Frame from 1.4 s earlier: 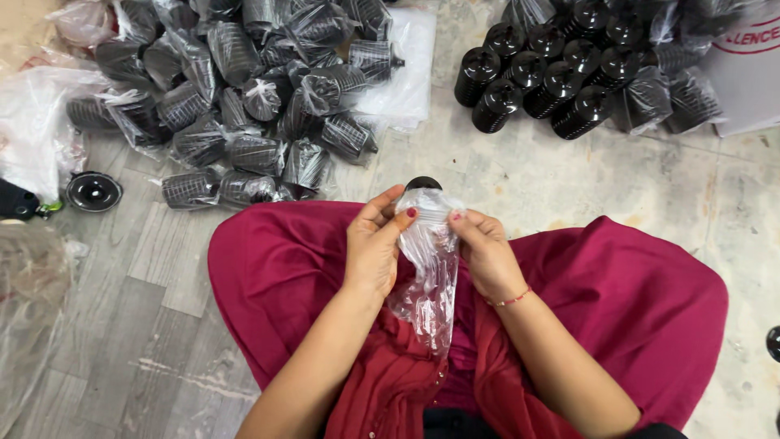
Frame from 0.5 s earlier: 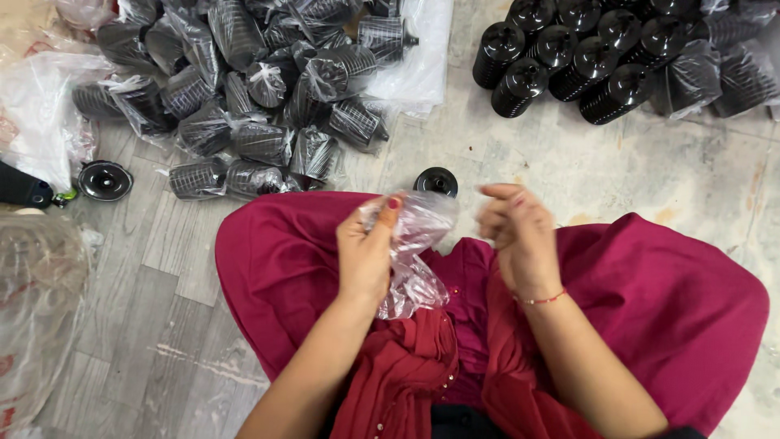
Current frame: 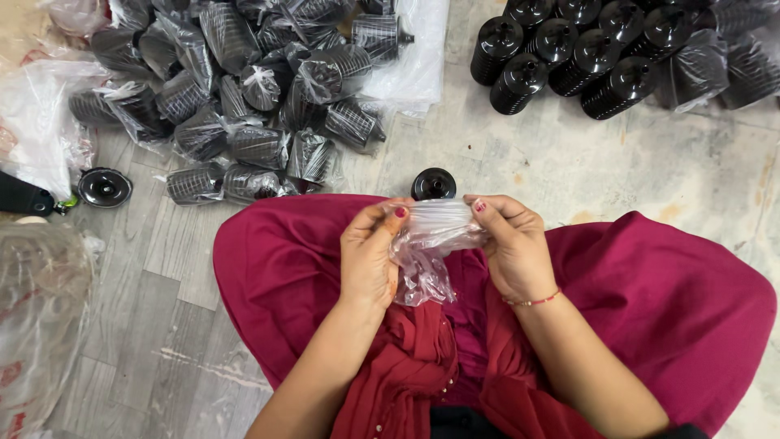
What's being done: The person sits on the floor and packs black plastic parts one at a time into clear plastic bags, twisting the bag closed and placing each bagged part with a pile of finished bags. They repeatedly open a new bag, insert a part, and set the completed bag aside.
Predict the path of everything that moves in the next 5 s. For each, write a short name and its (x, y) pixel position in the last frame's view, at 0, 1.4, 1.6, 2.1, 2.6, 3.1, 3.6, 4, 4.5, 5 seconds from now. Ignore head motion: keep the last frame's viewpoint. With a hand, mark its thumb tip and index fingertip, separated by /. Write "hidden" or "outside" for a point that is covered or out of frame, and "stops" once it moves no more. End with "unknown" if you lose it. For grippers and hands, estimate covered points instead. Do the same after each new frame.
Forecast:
black ribbed plastic part: (433, 187) (433, 187) (433, 187) (433, 199) outside (403, 264) (418, 281) (406, 299) (417, 311) (435, 295)
clear plastic bag: (430, 244) (431, 242) (440, 214) (431, 211) (411, 368) (425, 220) (433, 248) (419, 269) (425, 283) (439, 268)
left hand: (400, 213)/(399, 202) (406, 187)/(402, 194) (413, 179)/(402, 182) (415, 163)/(411, 165) (397, 274)/(400, 277) (387, 263)/(377, 258) (418, 266)/(411, 243) (393, 281)/(393, 275) (397, 291)/(399, 279) (403, 281)/(411, 260)
right hand: (482, 208)/(472, 204) (464, 187)/(475, 187) (460, 175)/(466, 176) (457, 180)/(441, 184) (441, 284)/(420, 299) (473, 266)/(463, 255) (482, 279)/(486, 270) (463, 293)/(466, 276) (455, 308)/(458, 293) (460, 286)/(462, 274)

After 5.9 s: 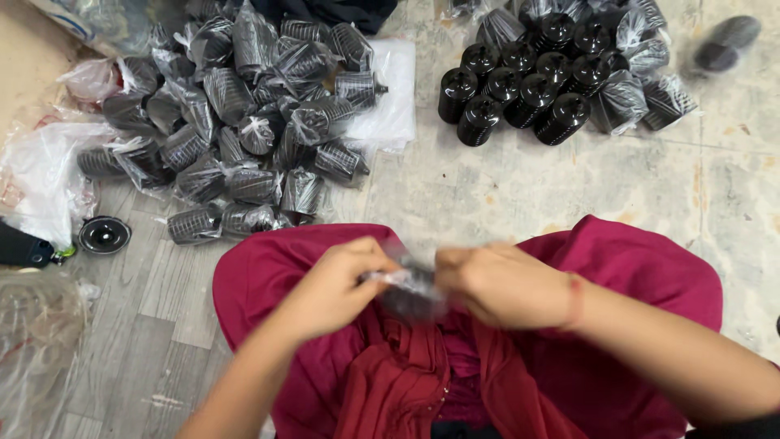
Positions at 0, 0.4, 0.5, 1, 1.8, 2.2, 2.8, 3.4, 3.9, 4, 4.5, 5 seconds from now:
black ribbed plastic part: (412, 290) (415, 246) (421, 257) (416, 292) (423, 265) (417, 284) (411, 294) (409, 292) (410, 287) (414, 286) (412, 292) (413, 292)
clear plastic bag: (412, 288) (415, 246) (419, 257) (416, 289) (423, 267) (417, 285) (412, 290) (409, 292) (410, 287) (414, 286) (412, 292) (413, 292)
left hand: (385, 276)/(397, 271) (397, 262)/(389, 261) (418, 286)/(409, 277) (391, 286)/(412, 294) (420, 288)/(428, 274) (418, 290)/(428, 285) (411, 284)/(416, 276) (396, 286)/(398, 277) (399, 292)/(401, 284) (401, 284)/(403, 276) (406, 286)/(411, 280) (406, 288)/(411, 284)
right hand: (452, 291)/(440, 285) (444, 241)/(444, 237) (445, 253)/(443, 248) (435, 261)/(436, 258) (436, 277)/(432, 270) (441, 271)/(418, 255) (433, 260)/(426, 265) (417, 297)/(412, 271) (417, 296)/(412, 289) (418, 295)/(413, 290) (425, 284)/(413, 274) (424, 281)/(420, 284)

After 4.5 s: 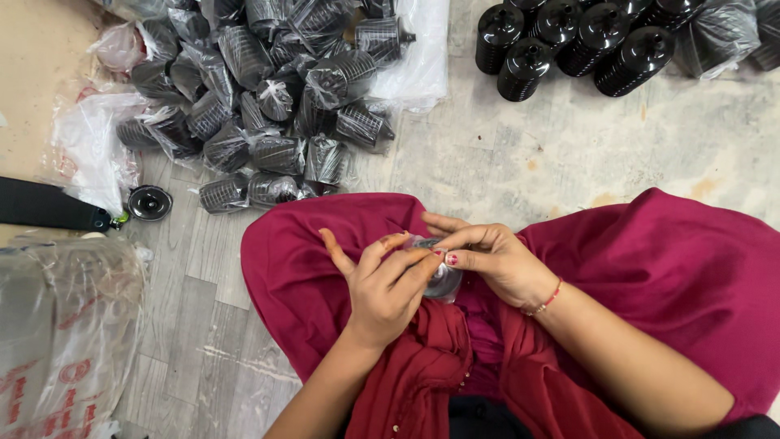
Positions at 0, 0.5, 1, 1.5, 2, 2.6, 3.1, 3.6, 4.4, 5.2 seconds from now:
black ribbed plastic part: (436, 268) (438, 268) (442, 240) (442, 245) (431, 253) (431, 265) (428, 265) (437, 270) (435, 264) (238, 68)
clear plastic bag: (436, 268) (438, 268) (442, 240) (442, 245) (431, 253) (431, 265) (428, 265) (434, 270) (435, 264) (238, 68)
left hand: (429, 263)/(435, 257) (430, 265)/(435, 261) (419, 256)/(417, 253) (437, 261)/(441, 262) (423, 254)/(431, 246) (426, 264)/(436, 256) (420, 253)/(422, 249) (417, 265)/(418, 256) (423, 251)/(414, 258) (239, 87)/(226, 79)
right hand: (451, 259)/(439, 248) (450, 256)/(446, 259) (471, 220)/(472, 228) (461, 217)/(466, 218) (457, 246)/(453, 247) (445, 258)/(431, 244) (445, 258)/(442, 252) (432, 276)/(429, 248) (438, 254)/(431, 250) (486, 204)/(481, 204)

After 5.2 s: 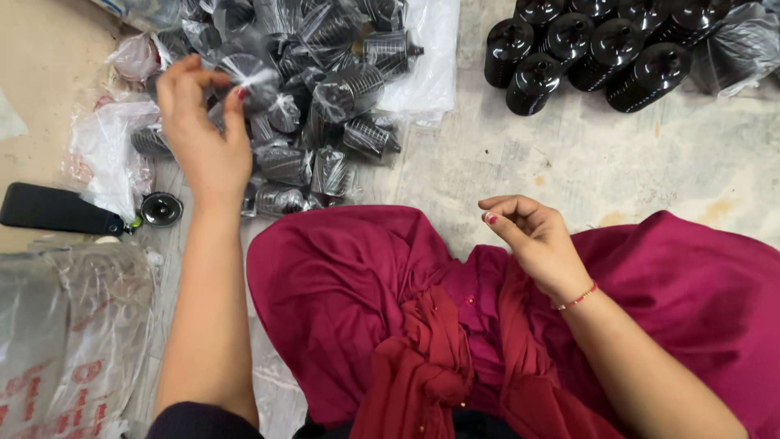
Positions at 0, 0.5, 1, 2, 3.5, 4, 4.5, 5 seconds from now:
black ribbed plastic part: (247, 80) (224, 56) stops
clear plastic bag: (247, 80) (224, 56) stops
flat pack of plastic bags: (423, 63) (423, 63) (418, 66) (432, 115) (428, 121) (428, 122) (428, 120) (429, 127)
left hand: (247, 101)/(235, 93) (422, 148)/(428, 121) (401, 145)/(407, 133) (440, 187)/(436, 166) (438, 188)/(443, 181) (445, 186)/(444, 176) (440, 183)/(437, 178) (426, 193)/(426, 191)
right hand: (492, 219)/(487, 218) (467, 215)/(465, 216) (462, 221)/(462, 221) (467, 211)/(472, 202) (474, 209)/(484, 191) (469, 213)/(478, 194) (467, 217)/(469, 193) (454, 216)/(456, 181)

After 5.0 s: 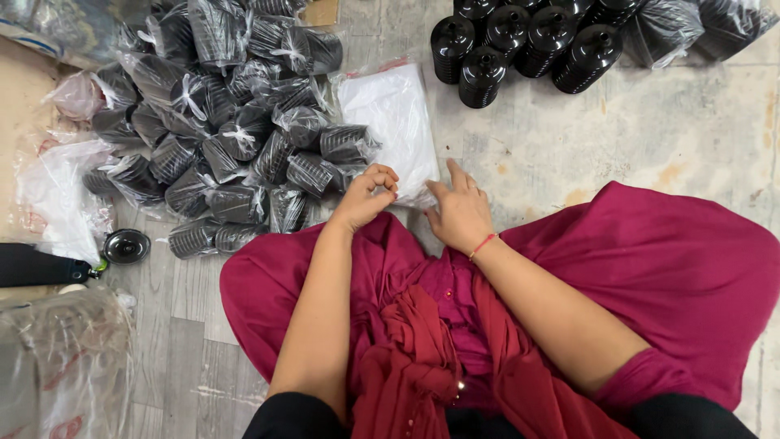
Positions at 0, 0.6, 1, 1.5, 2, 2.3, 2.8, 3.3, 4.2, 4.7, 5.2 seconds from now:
flat pack of plastic bags: (389, 130) (391, 128) (391, 118) (373, 84) stops
small bunch of translucent plastic bags: hidden (414, 198) (446, 208) (549, 156) (541, 139) (520, 140) (454, 223) (450, 250) (465, 257) (481, 301) (477, 278)
black ribbed plastic part: (481, 78) (481, 78) (481, 78) (484, 75) (463, 153) (445, 185) stops
left hand: (396, 195)/(396, 194) (408, 209)/(422, 177) (415, 192)/(425, 178) (466, 116)/(465, 75) (455, 177)/(468, 147) (458, 206)/(437, 152) (421, 195)/(429, 176) (440, 201)/(439, 194) (442, 209)/(445, 214) (449, 221)/(460, 231) (435, 200)/(440, 210)
right hand: (427, 215)/(424, 179) (421, 214)/(417, 193) (463, 179)/(450, 173) (588, 90)/(593, 89) (584, 85)/(569, 92) (528, 115)/(517, 120) (469, 193)/(459, 179) (492, 187)/(478, 194) (477, 192)/(468, 220) (467, 241)/(471, 252) (483, 204)/(483, 233)

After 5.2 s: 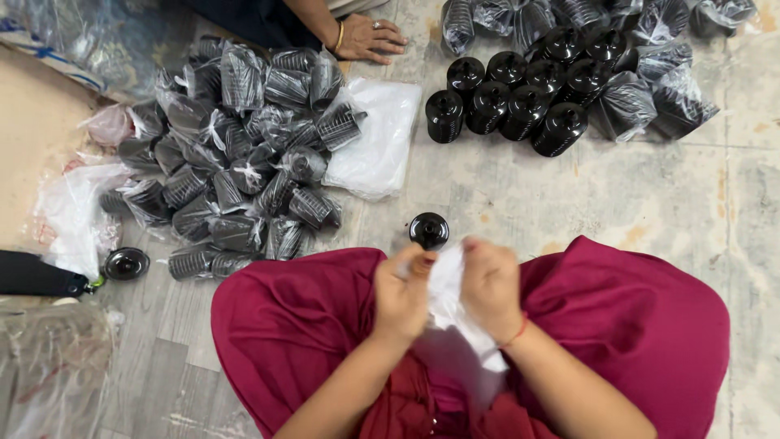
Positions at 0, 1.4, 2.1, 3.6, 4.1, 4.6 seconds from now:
small bunch of translucent plastic bags: (456, 320) (429, 298) (417, 309) (434, 309) (396, 259) (379, 271)
left hand: (422, 243)/(426, 253) (415, 247)/(413, 232) (408, 253)/(412, 248) (420, 250)/(423, 214) (334, 243)/(390, 229) (373, 232)/(366, 210)
right hand: (464, 250)/(464, 277) (460, 233)/(454, 231) (450, 248)/(452, 252) (423, 285)/(413, 263) (407, 313)/(384, 298) (403, 349)/(375, 327)

